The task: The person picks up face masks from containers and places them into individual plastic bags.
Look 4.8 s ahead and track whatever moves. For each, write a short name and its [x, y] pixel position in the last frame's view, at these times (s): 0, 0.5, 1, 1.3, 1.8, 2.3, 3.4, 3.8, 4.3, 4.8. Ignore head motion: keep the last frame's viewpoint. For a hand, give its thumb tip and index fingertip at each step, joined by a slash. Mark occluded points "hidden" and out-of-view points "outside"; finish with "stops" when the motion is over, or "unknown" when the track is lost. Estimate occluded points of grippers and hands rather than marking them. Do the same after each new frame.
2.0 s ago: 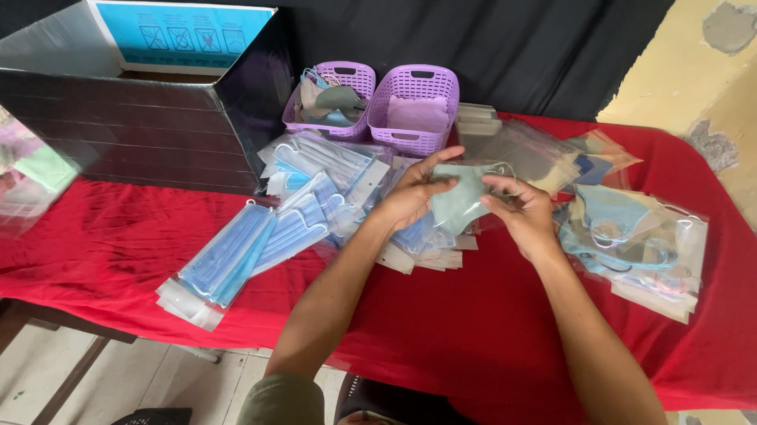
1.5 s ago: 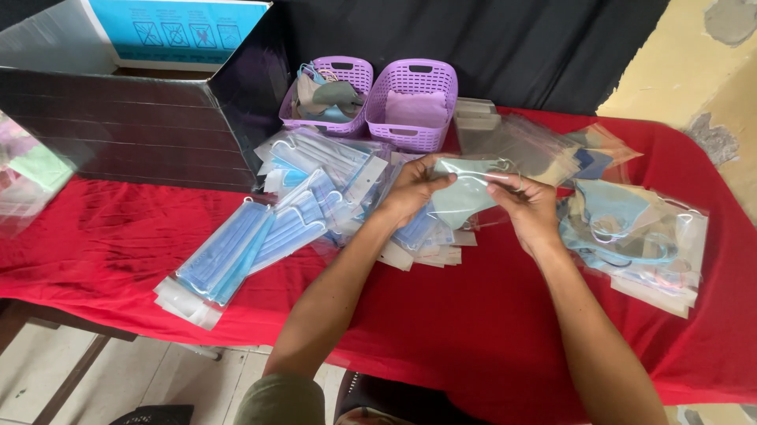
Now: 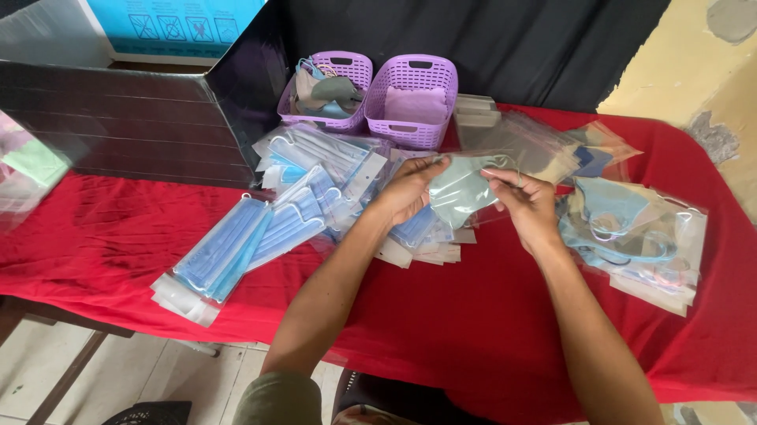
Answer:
green face mask in clear bag: [461, 189] [458, 183] [458, 185] [461, 184] [456, 187] [461, 188] [600, 216] [627, 223] [622, 220] [622, 220]
left hand: [449, 159]/[459, 160] [448, 159]/[453, 160] [451, 162]/[453, 163] [449, 163]/[452, 161] [451, 160]/[452, 166] [446, 163]/[448, 164] [435, 188]/[439, 183] [435, 188]/[440, 184] [447, 196]/[442, 184] [460, 187]/[465, 170]
right hand: [492, 184]/[486, 170] [500, 178]/[503, 161] [489, 181]/[504, 152] [505, 174]/[521, 152] [495, 176]/[484, 174] [503, 173]/[506, 178] [613, 207]/[619, 180] [580, 218]/[590, 199] [534, 167]/[548, 150] [509, 182]/[519, 165]

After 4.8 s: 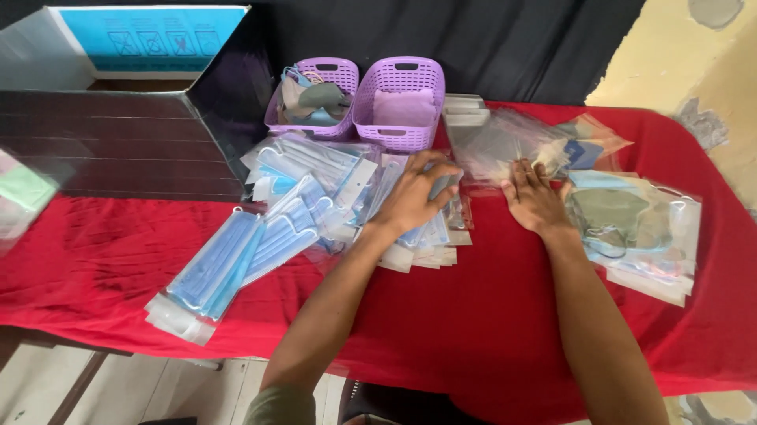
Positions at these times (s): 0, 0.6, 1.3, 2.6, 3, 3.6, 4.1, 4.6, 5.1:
light blue face mask: [319, 116] [329, 108] [338, 100] [551, 161] [544, 170] [541, 168] [555, 167] [563, 162] [522, 177]
left hand: [455, 190]/[459, 173] [344, 113]/[341, 106] [328, 95]/[318, 87] [482, 151]/[486, 151] [488, 147]/[491, 140] [482, 173]/[489, 145] [483, 179]/[486, 168] [490, 117]/[506, 159] [491, 158]/[490, 152]
right hand: [504, 181]/[513, 163] [503, 182]/[515, 156] [493, 182]/[488, 177] [564, 158]/[561, 158] [558, 163]/[556, 166] [558, 163]/[558, 166] [577, 159]/[577, 160] [576, 156]/[578, 149] [538, 169]/[538, 164]

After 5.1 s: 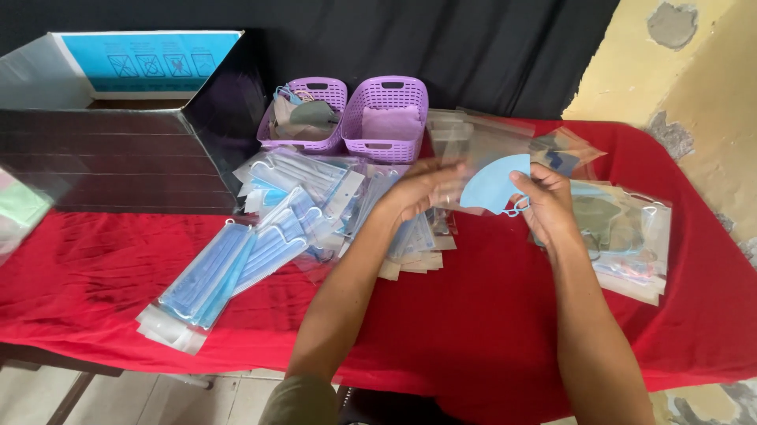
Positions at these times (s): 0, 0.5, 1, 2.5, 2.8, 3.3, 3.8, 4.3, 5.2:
light blue face mask: [496, 183] [488, 186] [496, 174] [491, 186] [505, 179] [488, 190] [468, 210] [486, 202] [484, 197]
clear plastic bag: [483, 153] [478, 157] [475, 162] [466, 184] [468, 181] [469, 183] [466, 208] [480, 190] [480, 191]
left hand: [466, 165]/[466, 161] [459, 182]/[463, 175] [441, 155]/[439, 150] [453, 191]/[451, 190] [454, 186]/[452, 182] [457, 190]/[461, 184] [463, 195]/[467, 192] [454, 175]/[456, 163] [450, 173]/[455, 169]
right hand: [511, 176]/[511, 171] [506, 180]/[507, 179] [509, 167]/[512, 165] [495, 180]/[498, 179] [519, 168]/[523, 169] [492, 182]/[496, 184] [472, 204]/[472, 204] [491, 192]/[508, 196] [485, 181]/[498, 171]

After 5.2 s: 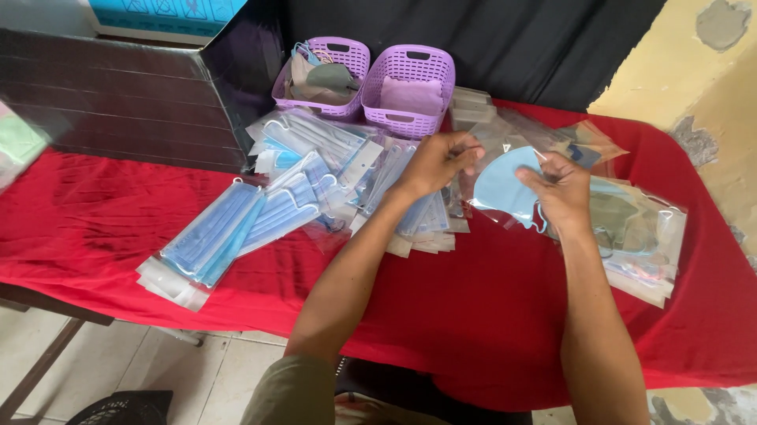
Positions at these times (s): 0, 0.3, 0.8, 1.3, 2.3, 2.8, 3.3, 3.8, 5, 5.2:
left hand: [478, 155]/[484, 152] [486, 165]/[488, 155] [480, 170]/[484, 147] [484, 158]/[490, 148] [489, 168]/[492, 144] [492, 171]/[493, 132] [486, 163]/[491, 133] [485, 150]/[495, 148] [488, 175]/[489, 168] [489, 175]/[490, 168]
right hand: [511, 168]/[526, 159] [508, 176]/[524, 185] [516, 170]/[523, 176] [519, 165]/[533, 179] [520, 169]/[533, 176] [517, 169]/[526, 166] [517, 168]/[531, 165] [521, 168]/[531, 166] [502, 169]/[521, 174] [500, 167]/[515, 172]

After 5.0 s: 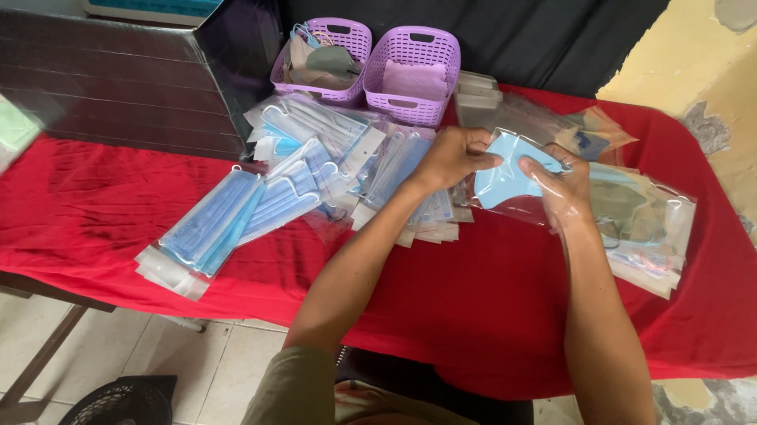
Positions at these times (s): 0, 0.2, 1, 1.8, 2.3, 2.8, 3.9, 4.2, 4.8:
light blue face mask: [511, 169] [510, 169] [505, 167] [490, 165] [487, 161] [491, 162] [495, 180] [494, 185] [492, 198]
clear plastic bag: [519, 177] [519, 177] [513, 174] [502, 167] [500, 163] [502, 164] [507, 183] [508, 189] [505, 200]
left hand: [493, 163]/[495, 156] [495, 163]/[496, 156] [497, 155]/[501, 146] [484, 142]/[486, 134] [481, 138]/[485, 131] [486, 139]/[491, 133] [498, 159]/[506, 150] [499, 163]/[507, 155] [505, 183]/[515, 168]
right hand: [509, 157]/[529, 163] [507, 155]/[522, 161] [525, 156]/[536, 162] [533, 148]/[539, 145] [542, 150]/[543, 144] [539, 156]/[549, 136] [522, 162]/[550, 153] [515, 169]/[527, 160] [507, 181]/[520, 171]

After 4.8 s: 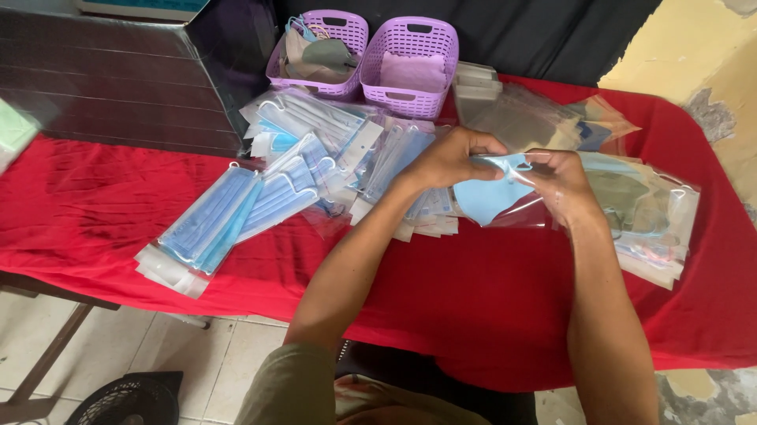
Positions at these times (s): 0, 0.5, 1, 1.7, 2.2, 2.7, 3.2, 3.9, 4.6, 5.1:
light blue face mask: [491, 190] [488, 188] [486, 186] [485, 167] [603, 130] [598, 179] [596, 185] [608, 182] stops
clear plastic bag: [504, 192] [500, 191] [498, 187] [502, 158] [605, 132] [603, 182] [603, 189] [613, 187] stops
clear plastic bag: hidden hidden hidden hidden [524, 124] [524, 124] [524, 124] [524, 124] [521, 129] [502, 125]
left hand: [503, 175]/[513, 160] [496, 173]/[507, 158] [498, 170]/[503, 157] [499, 150]/[490, 151] [472, 132]/[471, 123] [461, 147]/[462, 145] [450, 153]/[452, 146] [453, 155]/[450, 148] [457, 145]/[457, 137] [471, 120]/[467, 111]
right hand: [506, 173]/[518, 162] [508, 175]/[511, 165] [514, 169]/[514, 159] [517, 153]/[523, 147] [629, 131]/[628, 130] [603, 162]/[624, 150] [573, 173]/[589, 158] [503, 175]/[513, 154] [532, 148]/[548, 119] [519, 152]/[521, 137]

